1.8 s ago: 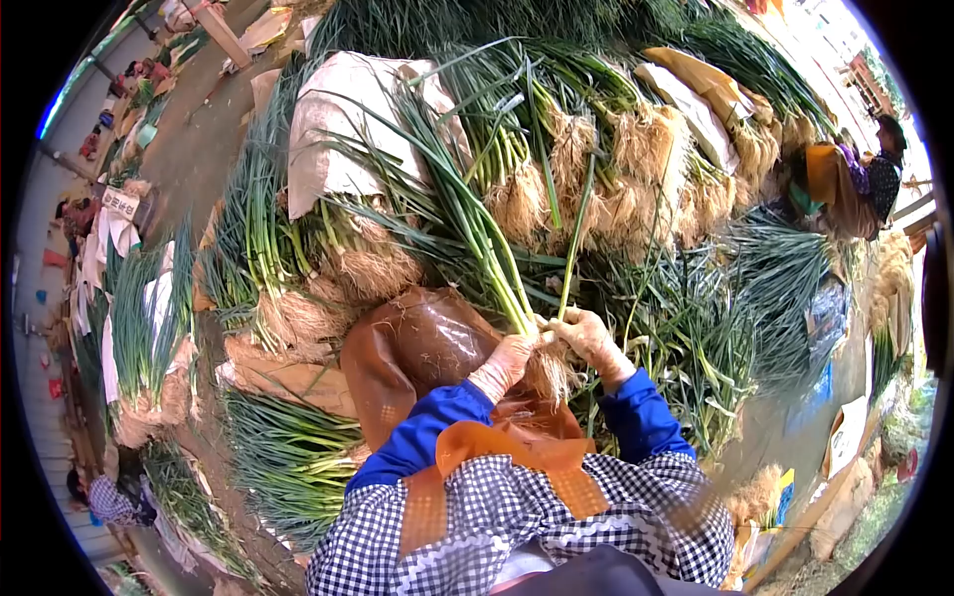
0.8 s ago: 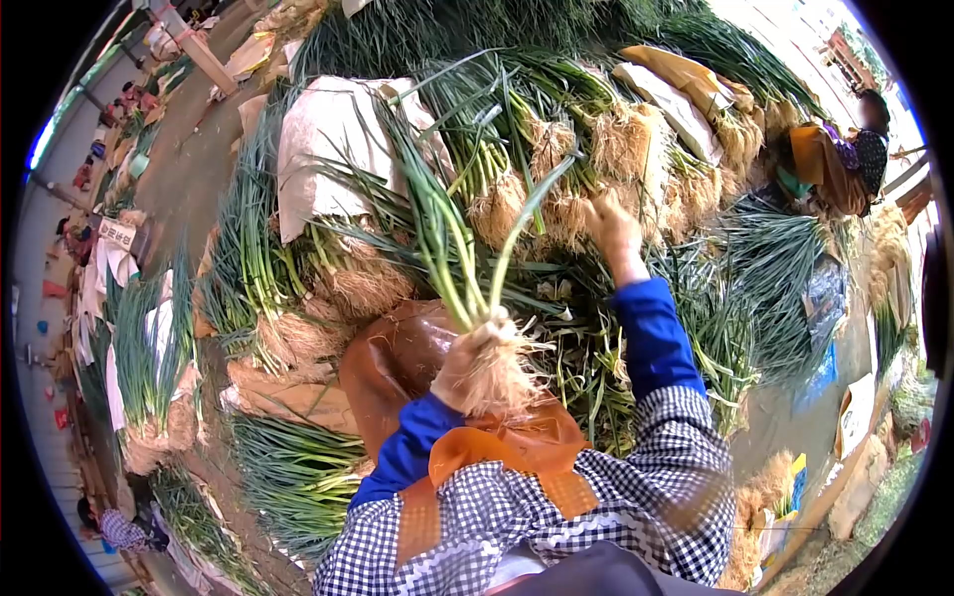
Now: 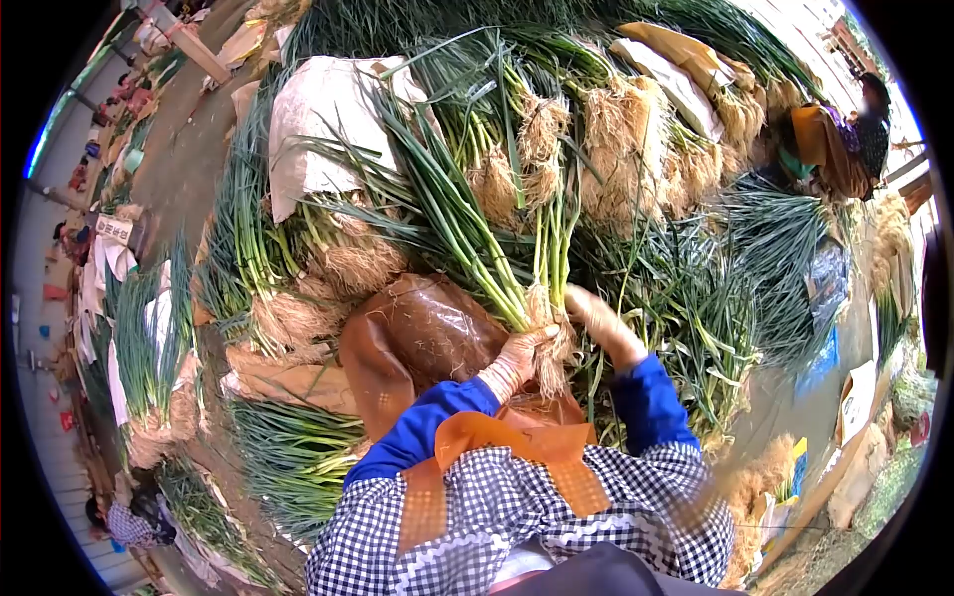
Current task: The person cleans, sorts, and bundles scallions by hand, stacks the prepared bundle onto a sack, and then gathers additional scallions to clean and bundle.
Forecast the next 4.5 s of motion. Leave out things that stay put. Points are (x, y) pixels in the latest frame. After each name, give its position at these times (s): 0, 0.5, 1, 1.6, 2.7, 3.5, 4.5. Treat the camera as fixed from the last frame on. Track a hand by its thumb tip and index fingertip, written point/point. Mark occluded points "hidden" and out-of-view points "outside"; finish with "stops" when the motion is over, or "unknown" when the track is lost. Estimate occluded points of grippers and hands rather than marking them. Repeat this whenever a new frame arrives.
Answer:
left hand: (552, 325)/(559, 317) (538, 324)/(545, 316) (540, 325)/(541, 315) (526, 320)/(532, 311) (529, 320)/(544, 316) (535, 324)/(530, 307) (543, 326)/(531, 300)
right hand: (567, 295)/(554, 289) (613, 343)/(625, 347) (542, 271)/(545, 285) (563, 239)/(549, 245) (614, 306)/(613, 323) (588, 345)/(603, 351) (533, 241)/(548, 245)

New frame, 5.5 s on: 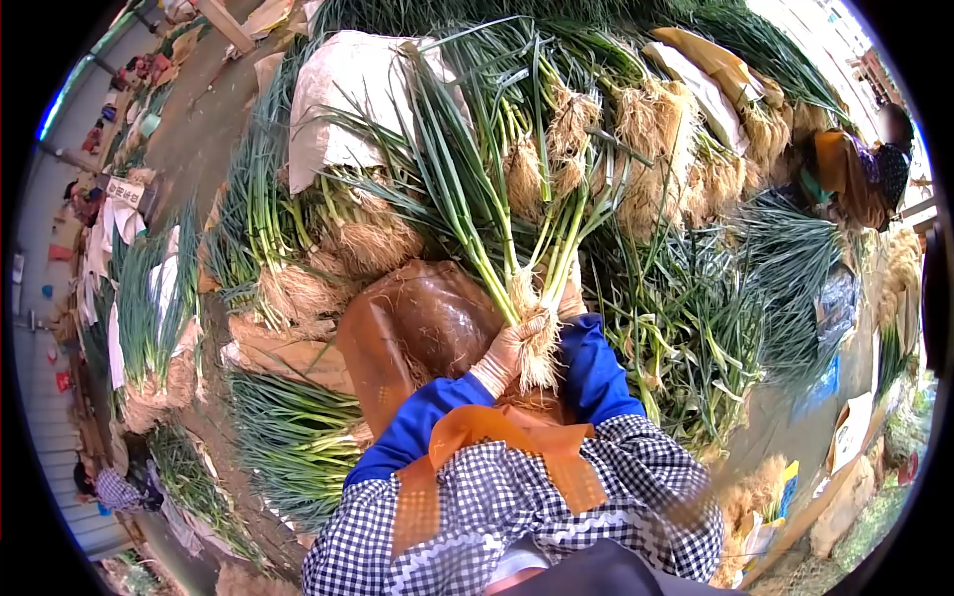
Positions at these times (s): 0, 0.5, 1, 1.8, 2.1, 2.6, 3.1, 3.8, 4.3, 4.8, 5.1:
bunch of scallions: (492, 235) (494, 234) (494, 230) (499, 227) (502, 217) (505, 244) (506, 249) (502, 243) (476, 246) (433, 280) (357, 311)
left hand: (539, 319)/(547, 307) (534, 317)/(541, 304) (519, 309)/(533, 301) (550, 323)/(551, 308) (551, 326)/(547, 308) (551, 334)/(563, 321) (560, 338)/(562, 319) (539, 329)/(552, 318) (506, 341)/(513, 338) (383, 393)/(396, 379) (263, 408)/(271, 388)
right hand: (553, 257)/(545, 249) (569, 276)/(550, 280) (548, 324)/(547, 341) (555, 284)/(567, 289) (535, 261)/(542, 267) (578, 296)/(565, 302) (569, 297)/(586, 309) (545, 297)/(541, 288) (497, 263)/(501, 228) (607, 189)/(595, 194) (584, 267)/(584, 254)

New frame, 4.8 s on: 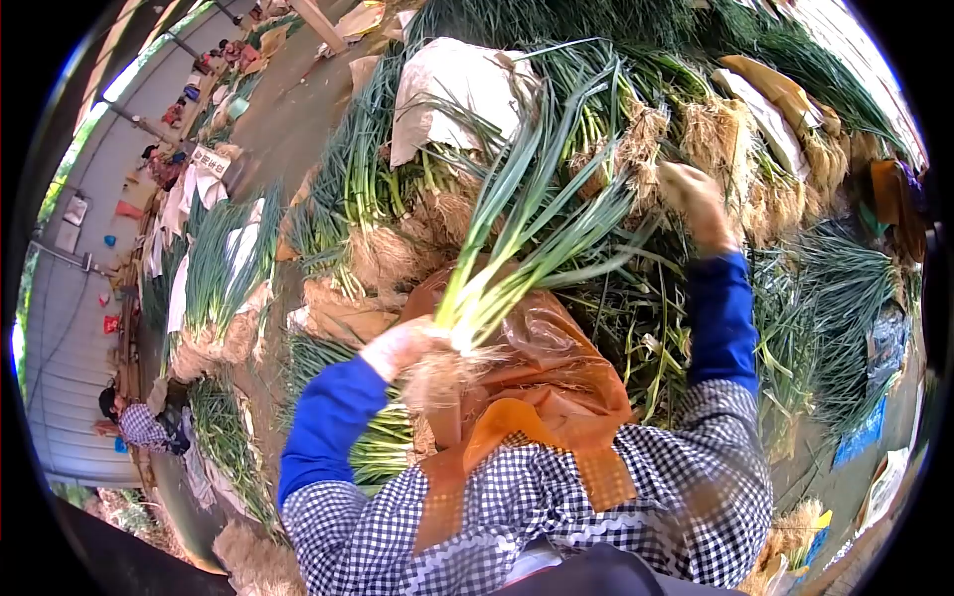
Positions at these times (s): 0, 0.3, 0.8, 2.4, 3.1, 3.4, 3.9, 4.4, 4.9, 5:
bunch of scallions: (514, 246) (440, 269) (322, 327) (356, 434) (361, 446) (361, 446) (351, 445) stops
left hand: (452, 339)/(467, 331) (332, 334)/(345, 318) (213, 305)/(230, 275) (407, 442)/(408, 435) (384, 488)/(387, 480) (412, 451)/(412, 446) (381, 465)/(360, 470) (406, 445)/(402, 437) (332, 452)/(330, 443) (335, 442)/(333, 434)
right hand: (669, 173)/(660, 181) (650, 249)/(651, 240) (455, 314)/(450, 308) (381, 429)/(394, 431) (410, 410)/(421, 407) (397, 424)/(397, 412) (437, 449)/(441, 445) (390, 390)/(390, 381) (466, 343)/(477, 339) (479, 340)/(493, 337)

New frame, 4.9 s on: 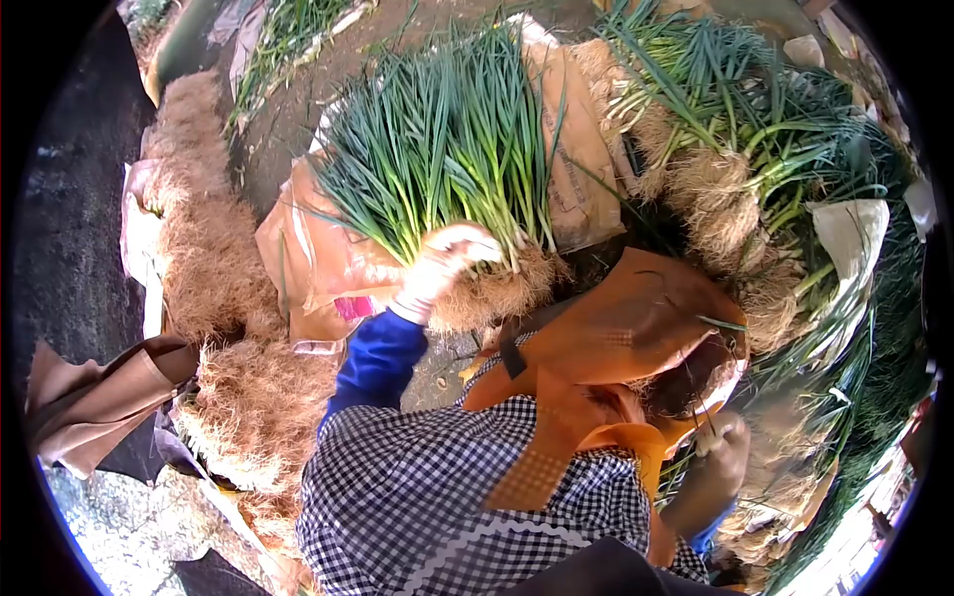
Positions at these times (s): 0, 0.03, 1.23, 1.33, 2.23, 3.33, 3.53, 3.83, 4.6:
bunch of scallions: hidden hidden (821, 421) (798, 426) (767, 419) (771, 421) (764, 414) (777, 430) (764, 412)
left hand: (486, 255)/(495, 243) (518, 271)/(527, 260) (741, 430)/(741, 428) (753, 426)/(751, 427) (708, 424)/(709, 413) (714, 407)/(716, 407) (719, 393)/(720, 404) (728, 428)/(727, 435) (719, 408)/(718, 416)
right hand: (712, 436)/(713, 439) (717, 451)/(717, 455) (810, 430)/(808, 427) (772, 445)/(774, 444) (725, 437)/(712, 437) (739, 419)/(730, 425) (698, 464)/(693, 464) (758, 436)/(756, 419) (717, 427)/(707, 438)

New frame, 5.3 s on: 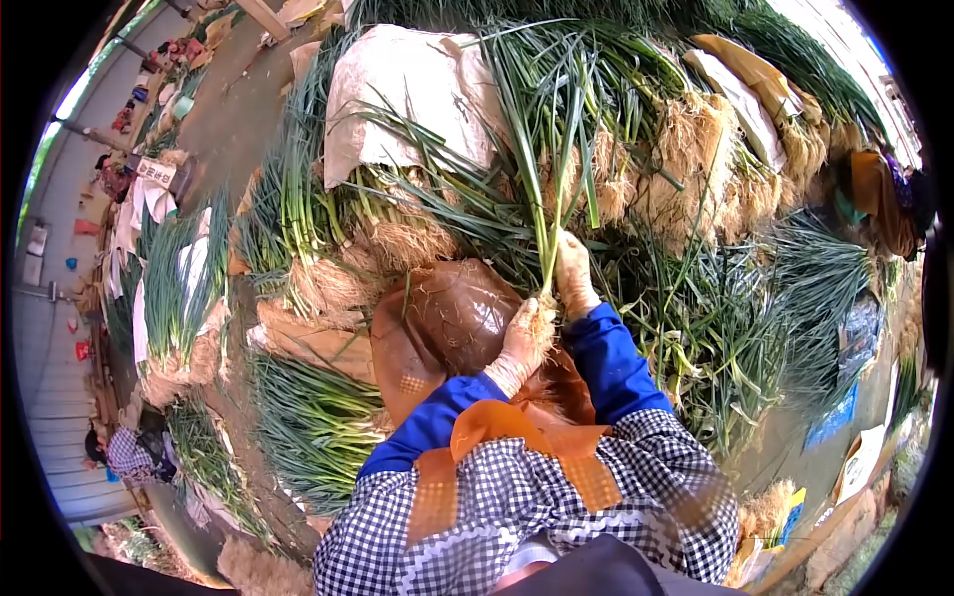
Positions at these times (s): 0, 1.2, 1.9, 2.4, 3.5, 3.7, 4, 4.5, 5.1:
bunch of scallions: (546, 216) (535, 196) (456, 169) (510, 221) (522, 220) (521, 222) (526, 222) (484, 185) (532, 233)
left hand: (528, 299)/(543, 297) (534, 278)/(542, 280) (498, 253)/(503, 245) (557, 304)/(557, 302) (544, 299)/(552, 296) (553, 309)/(553, 304) (551, 302)/(552, 291) (517, 264)/(521, 255) (579, 330)/(576, 317)
right hand: (549, 235)/(542, 250) (551, 274)/(548, 277) (595, 122)/(607, 122) (566, 248)/(548, 256) (596, 302)/(605, 303) (542, 277)/(550, 287) (556, 304)/(574, 315) (613, 164)/(623, 168) (594, 290)/(597, 294)

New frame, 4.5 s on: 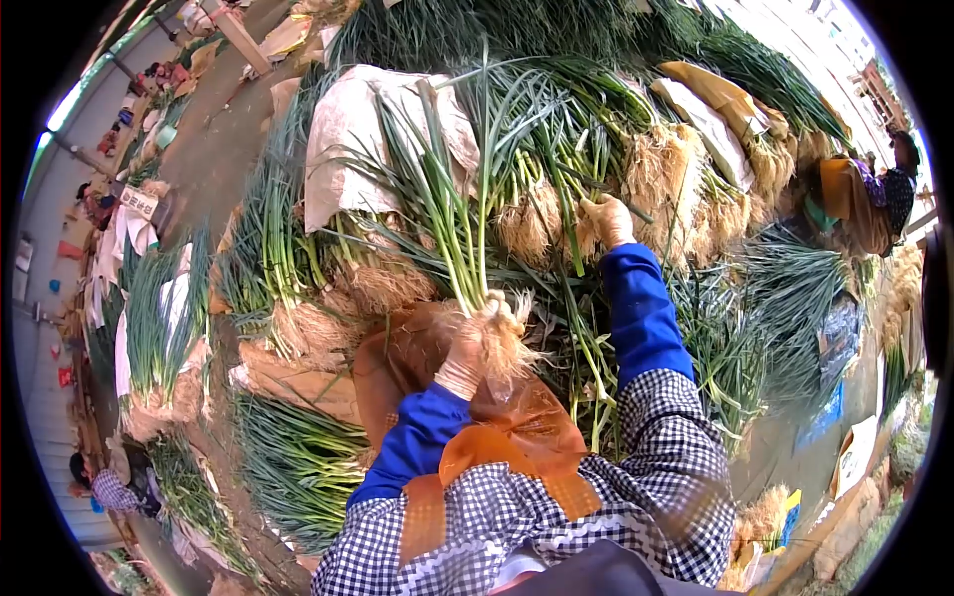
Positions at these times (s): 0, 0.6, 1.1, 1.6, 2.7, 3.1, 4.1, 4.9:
bunch of scallions: (459, 231) (506, 274) (509, 276) (506, 272) (503, 270) (510, 272) (498, 273) (422, 270)
left hand: (493, 306)/(497, 297) (556, 364)/(552, 352) (553, 358)/(543, 348) (539, 351)/(542, 343) (530, 348)/(541, 352) (535, 350)/(542, 351) (532, 353)/(544, 348) (504, 323)/(500, 316)
right hand: (583, 201)/(593, 204) (568, 326)/(572, 329) (573, 295)/(580, 307) (588, 313)/(569, 325) (539, 319)/(528, 324) (568, 317)/(555, 317) (533, 282)/(530, 299) (584, 188)/(602, 189)

